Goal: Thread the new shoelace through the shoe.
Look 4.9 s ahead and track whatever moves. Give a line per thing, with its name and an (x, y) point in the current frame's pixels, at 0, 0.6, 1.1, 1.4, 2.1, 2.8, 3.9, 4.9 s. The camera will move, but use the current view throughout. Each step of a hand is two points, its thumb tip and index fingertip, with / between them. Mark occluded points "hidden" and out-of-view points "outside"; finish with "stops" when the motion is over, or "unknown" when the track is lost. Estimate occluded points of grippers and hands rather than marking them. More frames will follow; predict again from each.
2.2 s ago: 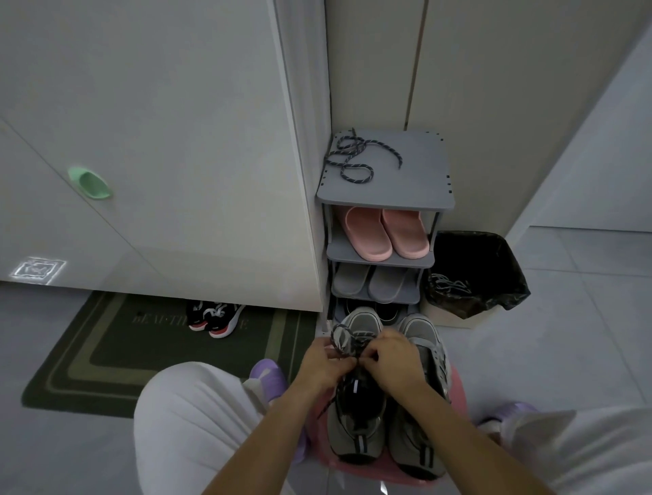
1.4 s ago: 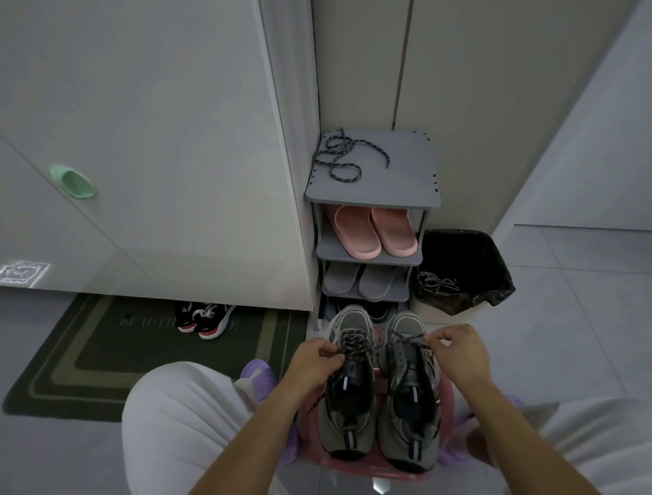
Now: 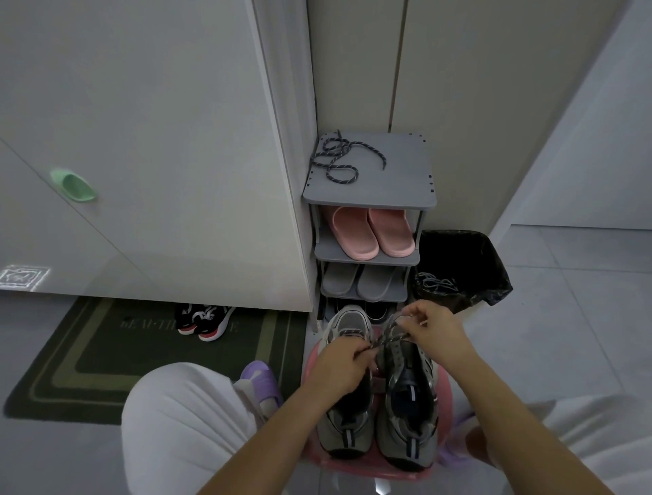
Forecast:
black-and-white patterned shoelace: (375, 344) (357, 343) (355, 343) (355, 343) (358, 344) (348, 347) stops
left hand: (376, 346)/(373, 367) (371, 368)/(359, 352) (369, 367)/(366, 354) (368, 369)/(366, 356) (359, 357)/(361, 357) (304, 352)/(306, 363) (332, 342)/(334, 337) (314, 385)/(308, 394)
right hand: (398, 317)/(402, 315) (386, 347)/(379, 344) (378, 348)/(377, 347) (375, 352)/(373, 354) (361, 364)/(375, 364) (368, 364)/(375, 375) (367, 364)/(374, 369) (367, 365)/(376, 379)

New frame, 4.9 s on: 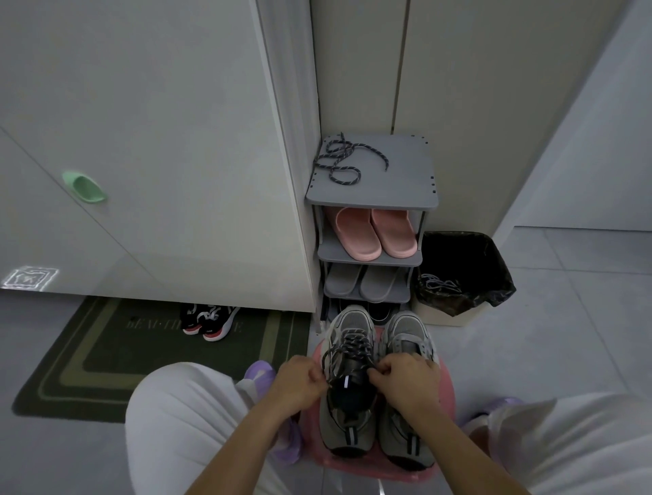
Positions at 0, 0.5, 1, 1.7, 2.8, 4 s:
black-and-white patterned shoelace: (352, 347) (351, 345) (336, 343) (347, 342) (349, 340) (353, 350)
left hand: (317, 383)/(311, 392) (327, 358)/(329, 350) (330, 350)/(333, 346) (328, 352)/(325, 349) (343, 353)/(337, 359) (343, 357)/(337, 353)
right hand: (369, 364)/(379, 378) (368, 346)/(378, 365) (336, 340)/(341, 346) (353, 353)/(354, 355) (344, 356)/(344, 351) (389, 374)/(392, 376)

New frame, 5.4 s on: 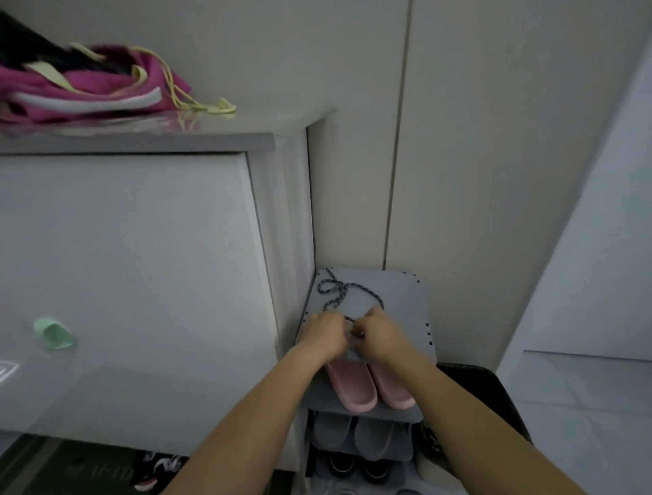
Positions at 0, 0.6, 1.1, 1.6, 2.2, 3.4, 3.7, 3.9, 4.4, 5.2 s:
black-and-white patterned shoelace: (341, 296) (404, 315) (420, 426) outside outside outside outside outside outside outside
left hand: (343, 328)/(340, 330) (328, 312)/(322, 336) (367, 383)/(364, 401) outside (412, 480)/(413, 484) outside outside outside outside outside
right hand: (353, 338)/(355, 339) (488, 312)/(495, 334) (492, 415)/(488, 429) (448, 468)/(444, 468) outside outside outside outside outside outside

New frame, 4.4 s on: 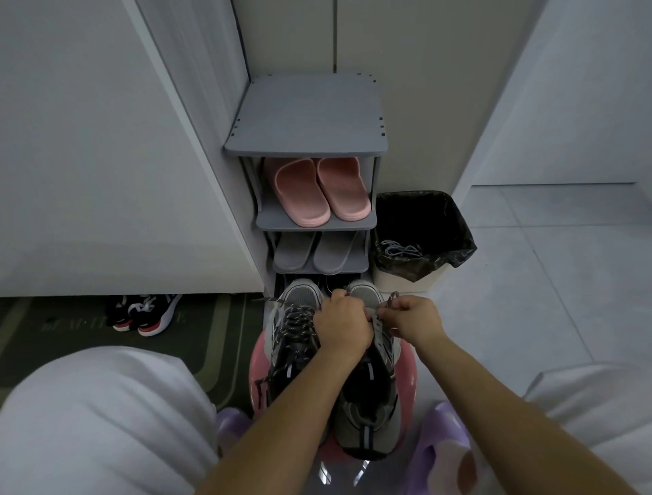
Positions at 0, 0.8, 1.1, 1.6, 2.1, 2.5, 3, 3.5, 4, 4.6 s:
black-and-white patterned shoelace: (382, 309) (384, 314) (354, 309) (372, 314) (371, 316) (341, 309) (364, 315) (372, 320) (374, 325) (379, 322)
left hand: (367, 310)/(364, 309) (358, 314)/(352, 302) (318, 292)/(318, 297) (369, 313)/(359, 295) (363, 301)/(361, 305) (277, 281)/(272, 291) (360, 309)/(354, 295) (366, 313)/(365, 308) (372, 309)/(361, 313) (368, 307)/(362, 312)
right hand: (379, 315)/(384, 318) (371, 330)/(378, 327) (377, 330)/(379, 328) (372, 330)/(382, 309) (377, 331)/(380, 334) (374, 331)/(377, 337) (371, 331)/(379, 332) (370, 331)/(381, 330) (363, 335)/(377, 331) (366, 329)/(380, 337)

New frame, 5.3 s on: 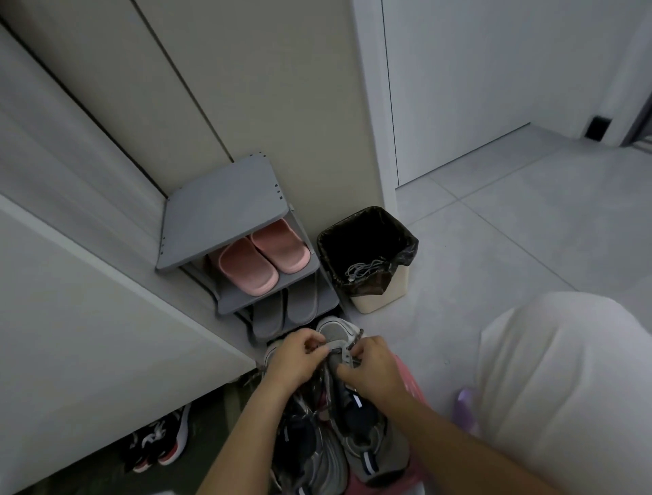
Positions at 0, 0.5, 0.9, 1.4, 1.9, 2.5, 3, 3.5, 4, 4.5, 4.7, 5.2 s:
black-and-white patterned shoelace: (351, 347) (352, 342) (347, 346) (351, 344) (350, 344) (314, 349) (254, 323) (274, 331) (295, 331) (345, 343) (345, 338) (353, 335)
left hand: (328, 349)/(327, 343) (327, 345)/(329, 349) (310, 349)/(315, 352) (345, 350)/(331, 353) (330, 341)/(329, 348) (276, 343)/(274, 351) (239, 332)/(241, 336) (216, 375)/(219, 387) (261, 365)/(252, 361) (340, 344)/(315, 335) (352, 348)/(334, 334) (353, 355)/(337, 336)
right hand: (337, 364)/(351, 355) (339, 362)/(353, 360) (340, 362)/(356, 359) (340, 358)/(354, 361) (346, 360)/(353, 366) (346, 361)/(355, 365) (273, 320)/(285, 327) (311, 300)/(311, 300) (349, 328)/(368, 342) (346, 342)/(358, 347) (347, 336)/(352, 345) (351, 338)/(355, 327)

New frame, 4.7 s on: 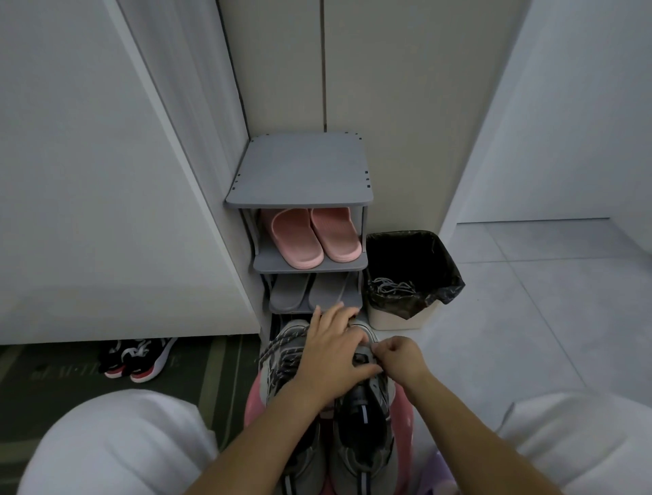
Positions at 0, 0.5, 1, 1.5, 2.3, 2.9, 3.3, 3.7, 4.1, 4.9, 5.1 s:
black-and-white patterned shoelace: (371, 348) (379, 348) (378, 340) (375, 328) (353, 302) (347, 275) (352, 262) (343, 282) (312, 321) (333, 325) (336, 323)
left hand: (382, 363)/(366, 340) (379, 370)/(364, 342) (374, 372)/(360, 343) (369, 350)/(349, 325) (355, 303)/(349, 304) (331, 275)/(336, 276) (314, 300)/(319, 303) (312, 333)/(309, 347) (339, 356)/(336, 358) (332, 322)/(330, 320) (341, 321)/(341, 318)
right hand: (372, 347)/(376, 358) (375, 351)/(384, 342) (381, 329)/(383, 320) (370, 325)/(374, 319) (356, 314)/(351, 302) (354, 272)/(365, 291) (389, 227)/(389, 241) (357, 240)/(357, 245) (302, 288)/(298, 277) (364, 343)/(352, 343) (360, 355)/(336, 356)

